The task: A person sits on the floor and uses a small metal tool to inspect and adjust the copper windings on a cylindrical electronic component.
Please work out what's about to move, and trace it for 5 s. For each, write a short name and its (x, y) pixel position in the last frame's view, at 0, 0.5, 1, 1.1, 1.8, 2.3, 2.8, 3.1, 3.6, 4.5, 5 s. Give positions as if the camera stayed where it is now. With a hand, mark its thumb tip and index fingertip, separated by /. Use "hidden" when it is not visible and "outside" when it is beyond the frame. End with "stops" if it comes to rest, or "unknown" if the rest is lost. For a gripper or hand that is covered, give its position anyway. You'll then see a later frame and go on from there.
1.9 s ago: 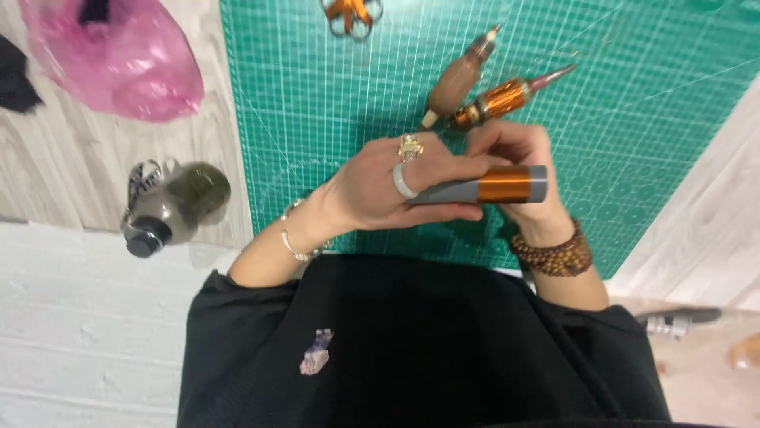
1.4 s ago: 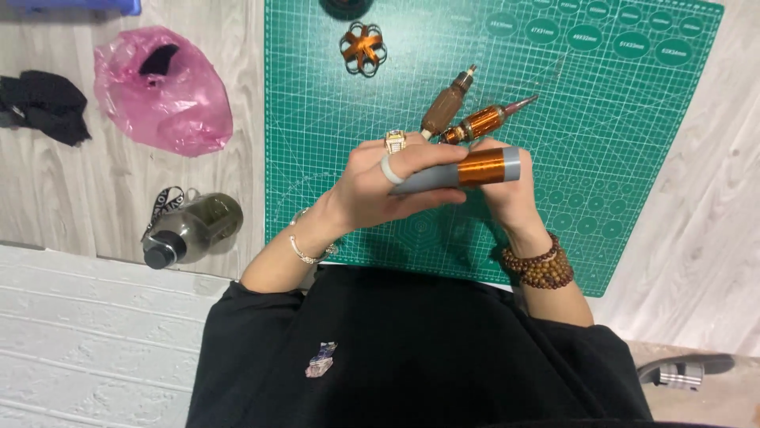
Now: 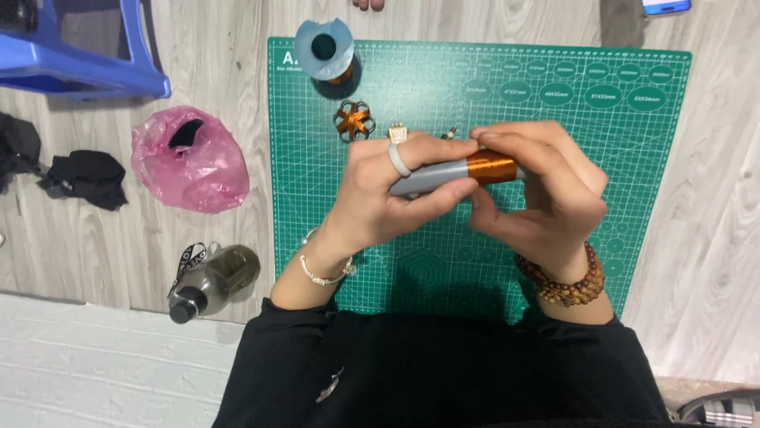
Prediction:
gray tube with copper winding: (461, 174) (462, 167) (456, 170) (456, 180) (418, 151) (435, 151) (453, 162) (448, 192) (456, 216) (454, 249) (446, 242)
left hand: (468, 187)/(471, 148) (462, 180)/(472, 138) (458, 188)/(466, 148) (453, 194)/(465, 151) (416, 164)/(419, 123) (437, 162)/(431, 128) (448, 192)/(452, 140) (443, 208)/(451, 171) (450, 236)/(445, 201) (454, 271)/(462, 236) (449, 263)/(454, 226)
right hand: (459, 184)/(483, 136) (470, 180)/(486, 130) (473, 187)/(482, 132) (511, 193)/(488, 122) (452, 176)/(446, 177) (460, 202)/(459, 199) (476, 192)/(478, 188) (462, 181)/(466, 177) (471, 192)/(479, 185) (463, 224)/(456, 195) (459, 212)/(452, 179)

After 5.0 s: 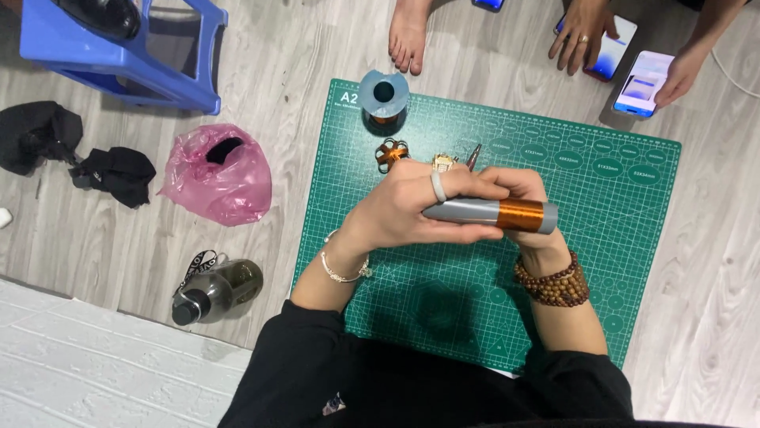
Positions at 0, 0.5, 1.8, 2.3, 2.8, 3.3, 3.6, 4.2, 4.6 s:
gray tube with copper winding: (492, 213) (493, 212) (520, 273) (518, 296) (496, 280) (512, 291) (501, 300) (449, 283) (421, 283)
copper-wound motor armature: (470, 164) (470, 164) (470, 164) (470, 164) (470, 164) (470, 164) (470, 164) (483, 200) (469, 214)
left hand: (491, 234)/(501, 197) (497, 230)/(499, 194) (515, 290)/(528, 259) (514, 310)/(525, 280) (502, 299)/(510, 262) (511, 313)/(524, 276) (510, 326)/(518, 285) (465, 303)/(463, 267) (437, 302)/(429, 265)
right hand: (486, 223)/(478, 202) (503, 235)/(491, 199) (500, 203)/(484, 206) (480, 197)/(473, 199) (475, 192)/(470, 196) (482, 199)/(479, 203) (483, 203)/(482, 210) (464, 242)/(465, 213) (472, 212)/(471, 198)

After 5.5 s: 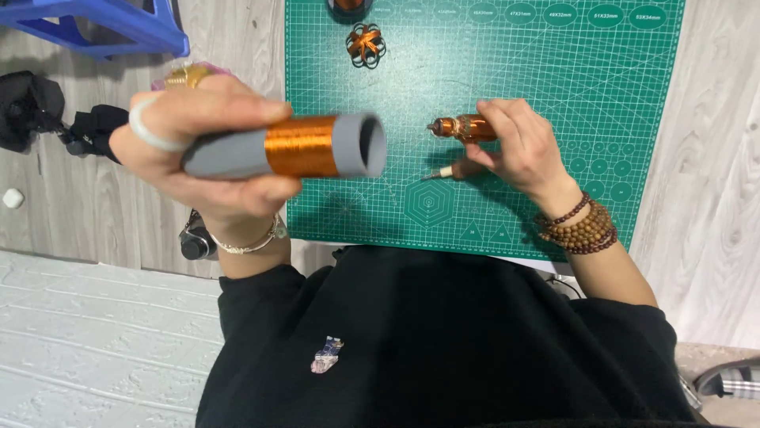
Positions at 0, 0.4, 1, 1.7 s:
gray tube with copper winding: (280, 147) (318, 66) (327, 57) (398, 93)
copper-wound motor armature: (474, 127) (466, 136) (418, 158) (418, 158)
left hand: (305, 180)/(264, 105) (337, 82)/(310, 32) (344, 76)/(330, 41) (407, 105)/(404, 80)
right hand: (461, 140)/(478, 103) (466, 144)/(462, 118) (376, 146)/(355, 129) (452, 121)/(447, 93)

